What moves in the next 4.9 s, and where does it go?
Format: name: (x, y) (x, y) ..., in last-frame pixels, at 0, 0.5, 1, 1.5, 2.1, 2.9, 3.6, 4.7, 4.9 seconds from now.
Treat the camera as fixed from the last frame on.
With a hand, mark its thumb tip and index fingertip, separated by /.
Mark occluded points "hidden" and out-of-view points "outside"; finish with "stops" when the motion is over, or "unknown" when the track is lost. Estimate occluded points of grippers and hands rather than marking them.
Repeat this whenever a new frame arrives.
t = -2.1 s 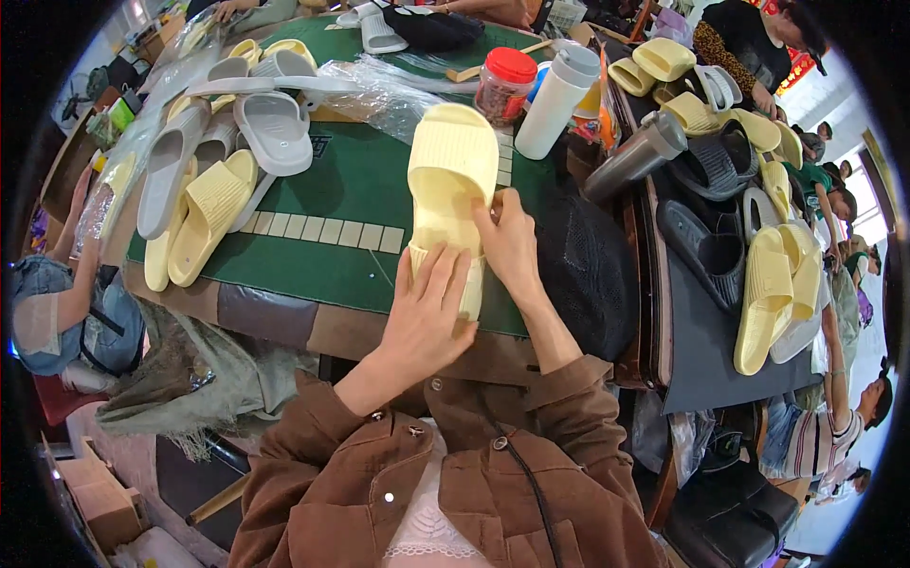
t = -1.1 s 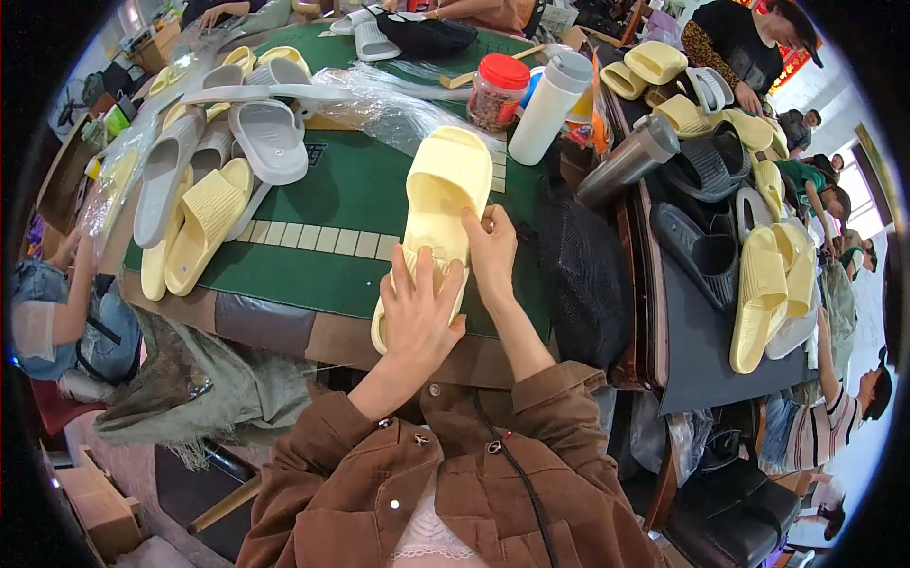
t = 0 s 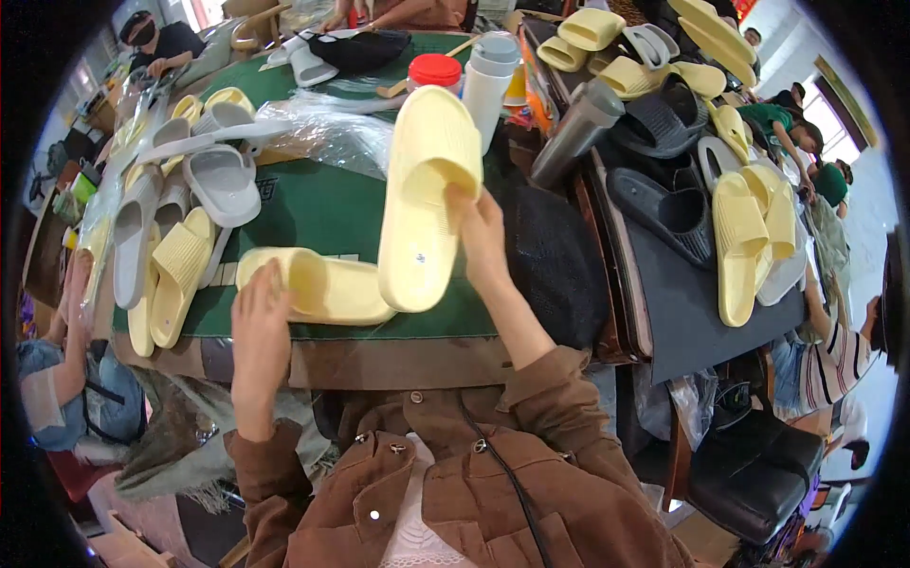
pale yellow slide slipper: (428, 202) (566, 266) (421, 282) (443, 282) stops
pale yellow slide slipper: (318, 287) (308, 291) (354, 292) (377, 285) (370, 291) stops
thin clear plastic loop tie: hidden hidden hidden (517, 304) (482, 332) (437, 315) (453, 398) (421, 341) (414, 316)
left hand: (273, 318)/(287, 293) (285, 303)/(285, 267) (340, 310)/(338, 269) (372, 304)/(364, 264) (468, 366)/(481, 330) (398, 327)/(404, 322) (376, 376)/(388, 349) (381, 351)/(372, 316) (408, 329)/(378, 279)
right hand: (454, 186)/(445, 193) (560, 272)/(513, 263) (451, 289)/(462, 248) (526, 254)/(515, 244) (502, 317)/(484, 312) (464, 313)/(454, 289) (497, 377)/(491, 362) (467, 339)/(469, 333) (449, 321)/(448, 312)

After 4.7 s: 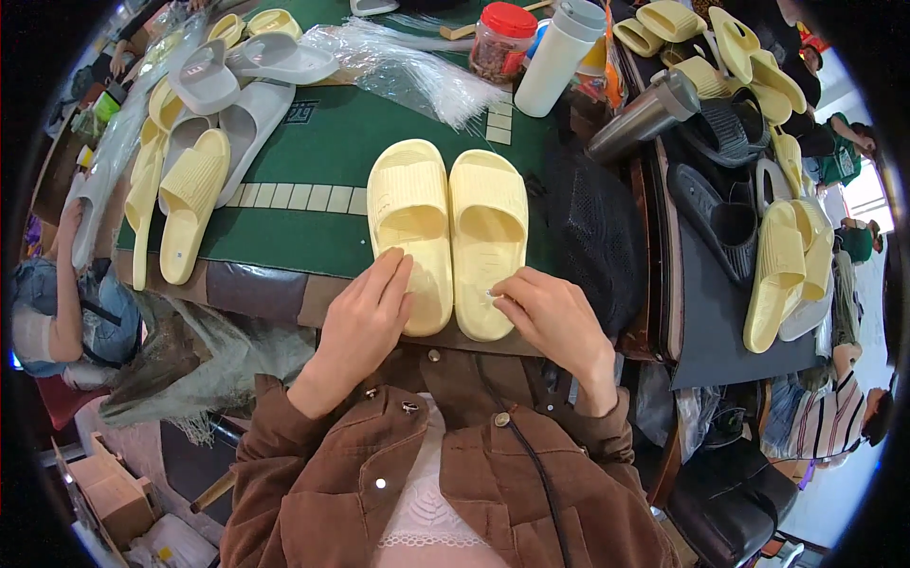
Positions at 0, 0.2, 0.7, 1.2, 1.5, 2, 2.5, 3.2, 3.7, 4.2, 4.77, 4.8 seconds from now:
pale yellow slide slipper: (488, 241) (488, 241) (488, 233) (491, 268) stops
pale yellow slide slipper: (411, 236) (411, 236) (412, 233) (413, 243) (417, 247) (416, 245) (425, 254) stops
thin clear plastic loop tie: (452, 295) (449, 268) (443, 208) (438, 160) (443, 156) (429, 149) (444, 164) (466, 136) (475, 137) stops
left hand: (407, 299)/(405, 260) (440, 281)/(418, 222) (465, 242)/(430, 220) (463, 246)/(435, 237) (468, 252)/(441, 244) (469, 254)/(439, 241) (440, 196)/(436, 179) (457, 141)/(456, 134) (466, 142)/(467, 137) stops
right hand: (502, 303)/(504, 296) (484, 280)/(485, 270) (489, 255)/(473, 225) (512, 189)/(501, 176) (465, 154)/(466, 144) (429, 142)/(427, 142) (450, 139)/(450, 139) (477, 136)/(477, 130) (489, 132)/(484, 124) (481, 139)/(481, 130) stops

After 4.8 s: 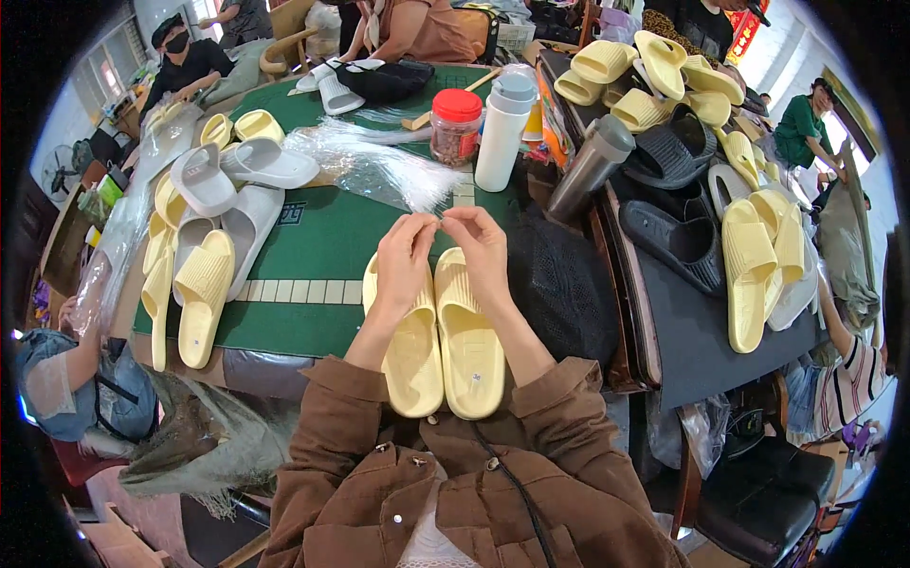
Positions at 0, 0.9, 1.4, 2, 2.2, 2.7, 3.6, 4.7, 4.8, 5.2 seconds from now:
thin clear plastic loop tie: (439, 222) (440, 225) (426, 237) stops
left hand: (432, 227)/(434, 221) (437, 230)/(436, 226) (408, 226)/(405, 217) outside outside outside outside outside outside outside/(244, 567)
right hand: (447, 222)/(446, 214) (447, 226)/(446, 223) (441, 228)/(442, 226) (435, 229)/(438, 232) stops

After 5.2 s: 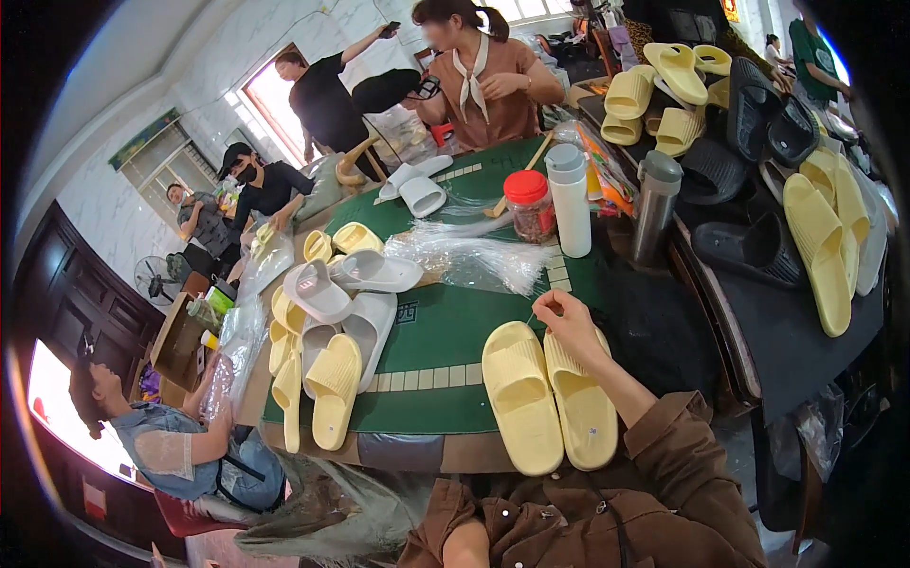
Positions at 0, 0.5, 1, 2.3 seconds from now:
left hand: outside outside (501, 370)/(504, 365) (555, 355)/(548, 351)

